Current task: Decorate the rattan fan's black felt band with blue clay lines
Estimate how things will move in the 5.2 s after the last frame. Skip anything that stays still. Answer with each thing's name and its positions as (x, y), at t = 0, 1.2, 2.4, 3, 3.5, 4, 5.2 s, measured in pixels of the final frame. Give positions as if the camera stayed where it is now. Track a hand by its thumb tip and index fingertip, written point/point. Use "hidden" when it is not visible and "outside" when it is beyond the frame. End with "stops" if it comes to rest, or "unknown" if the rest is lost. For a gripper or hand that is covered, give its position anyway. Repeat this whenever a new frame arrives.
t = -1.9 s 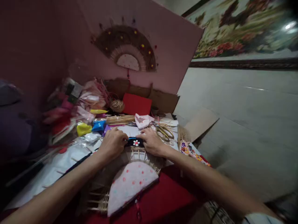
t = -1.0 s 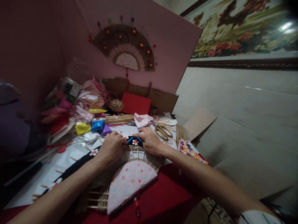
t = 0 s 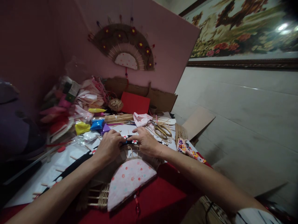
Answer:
thin blue clay strip: (131, 138) hidden (154, 142) stops
left hand: (121, 142)/(126, 143) (122, 140)/(125, 143) (112, 141)/(119, 141) (107, 138)/(116, 140) (109, 139)/(118, 141) (111, 140)/(119, 142) (115, 135)/(122, 133)
right hand: (137, 143)/(127, 140) (136, 144)/(126, 142) (134, 146)/(124, 141) (131, 146)/(122, 142) (130, 147)/(120, 141) stops

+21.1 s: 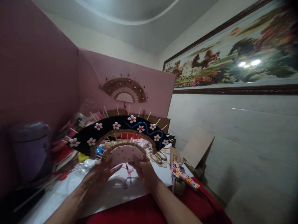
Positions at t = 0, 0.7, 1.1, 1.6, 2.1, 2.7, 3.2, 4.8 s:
rattan fan with black felt band: (123, 141) (121, 139) (120, 138) (119, 137) (120, 137) (121, 138) (126, 142) (117, 190)
thin blue clay strip: (145, 126) (137, 123) (136, 121) (136, 120) (136, 120) (137, 121) (145, 126) (140, 166)
left hand: (114, 158)/(114, 148) (116, 161)/(117, 153) (114, 159)/(116, 152) (114, 159)/(116, 154) (114, 158)/(116, 153) (115, 159)/(117, 153) (122, 163)/(126, 161) (149, 212)/(146, 223)
right hand: (134, 158)/(134, 152) (126, 165)/(130, 168) (129, 160)/(131, 167) (122, 172)/(124, 159) (124, 170)/(125, 163) (126, 164)/(125, 159) (130, 160)/(125, 158) outside

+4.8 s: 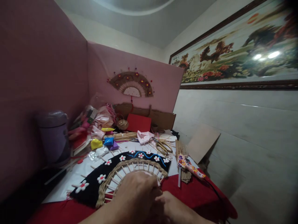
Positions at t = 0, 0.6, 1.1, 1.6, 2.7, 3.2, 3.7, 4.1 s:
left hand: (160, 190)/(157, 198) (167, 193)/(161, 194) unknown
right hand: (147, 209)/(155, 214) (141, 143)/(142, 143) (124, 143)/(124, 143) (124, 135)/(123, 136) (145, 148)/(143, 150) (145, 148)/(142, 150) stops

